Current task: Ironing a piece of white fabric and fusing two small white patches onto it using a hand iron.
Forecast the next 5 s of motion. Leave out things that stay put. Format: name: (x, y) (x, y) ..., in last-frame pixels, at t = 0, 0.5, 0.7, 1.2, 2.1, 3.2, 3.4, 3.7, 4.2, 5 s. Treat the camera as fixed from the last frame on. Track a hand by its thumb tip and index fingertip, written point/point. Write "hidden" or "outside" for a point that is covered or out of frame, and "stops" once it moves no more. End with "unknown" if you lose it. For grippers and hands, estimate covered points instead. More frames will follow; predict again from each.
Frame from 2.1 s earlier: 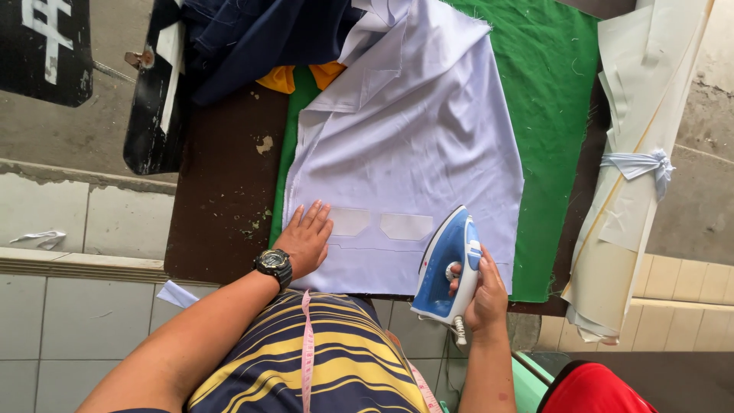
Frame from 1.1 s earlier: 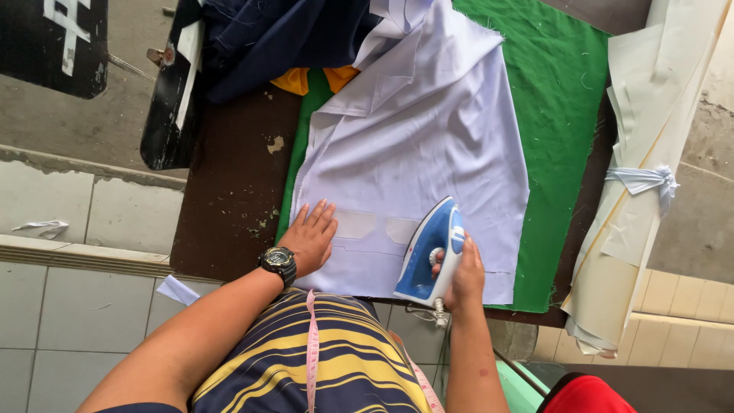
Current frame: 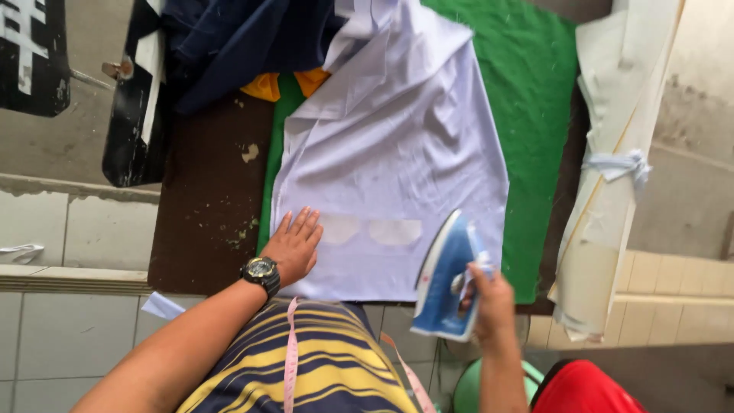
blue and white corded iron: (451, 279) (419, 243) (421, 262) (419, 260) (437, 299) (385, 252) (384, 235) (390, 260) (383, 232) (346, 233)
left hand: (314, 252)/(320, 227) (317, 270)/(333, 235) (316, 271)/(333, 236) (318, 267)/(328, 232) (363, 271)/(385, 236) (315, 278)/(325, 241) (307, 278)/(317, 242) (298, 275)/(308, 238) (287, 273)/(293, 237) (276, 269)/(278, 232)
right hand: (470, 265)/(470, 277) (424, 228)/(442, 228) (426, 246)/(444, 246) (422, 246)/(440, 246) (438, 285)/(455, 281) (381, 247)/(401, 235) (382, 226)/(401, 218) (388, 258)/(407, 243) (375, 249)/(380, 219) (327, 248)/(335, 215)

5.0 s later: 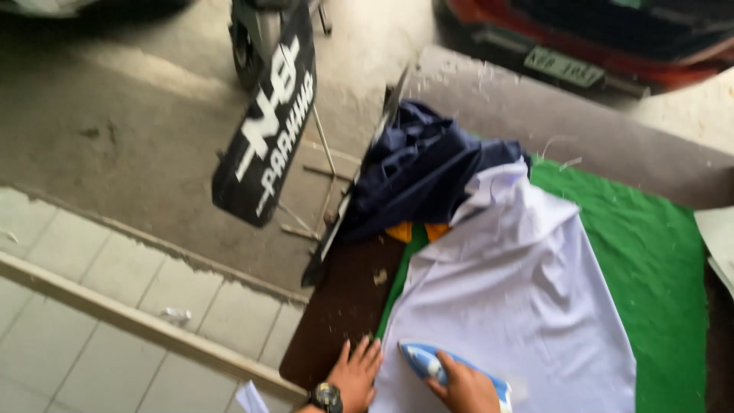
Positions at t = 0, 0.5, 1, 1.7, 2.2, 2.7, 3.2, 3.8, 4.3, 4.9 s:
blue and white corded iron: (447, 371) (450, 357) (454, 342) (462, 328) (461, 340) (456, 336) (455, 347) (452, 351) (450, 354) (507, 388)

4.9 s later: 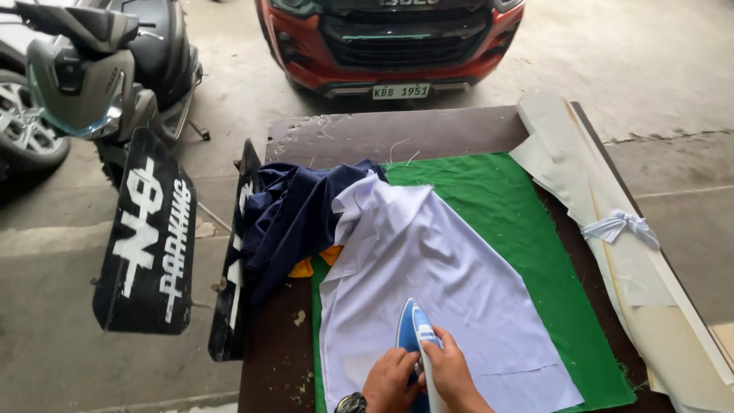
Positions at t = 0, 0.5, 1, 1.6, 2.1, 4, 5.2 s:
blue and white corded iron: (419, 346) (479, 363) (521, 361) (530, 354) (586, 321) (523, 316) (580, 311)
left hand: (426, 376)/(417, 364) (479, 383)/(477, 371) (516, 380)/(513, 373) (522, 383)/(517, 358) (493, 393)/(487, 377) (519, 349)/(508, 333) (597, 316)/(579, 317)
right hand: (425, 340)/(427, 327) (491, 348)/(489, 335) (542, 348)/(533, 339) (543, 329)/(534, 325) (604, 299)/(601, 299) outside outside

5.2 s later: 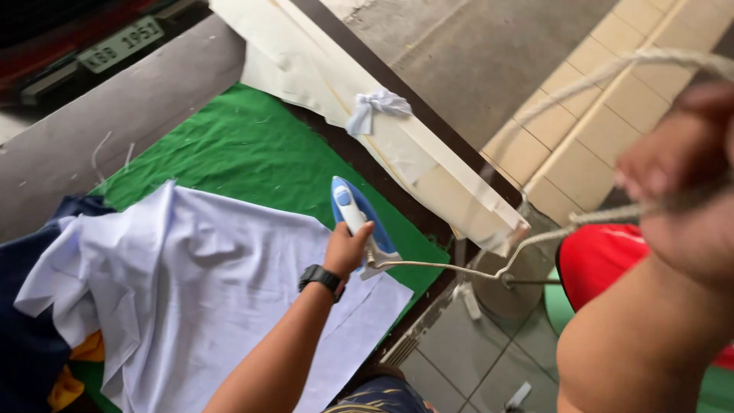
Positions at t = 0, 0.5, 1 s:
blue and white corded iron: (360, 226) (350, 214) (349, 208)
left hand: (371, 224)/(365, 229) (373, 212)/(355, 220) (359, 218)/(351, 214)

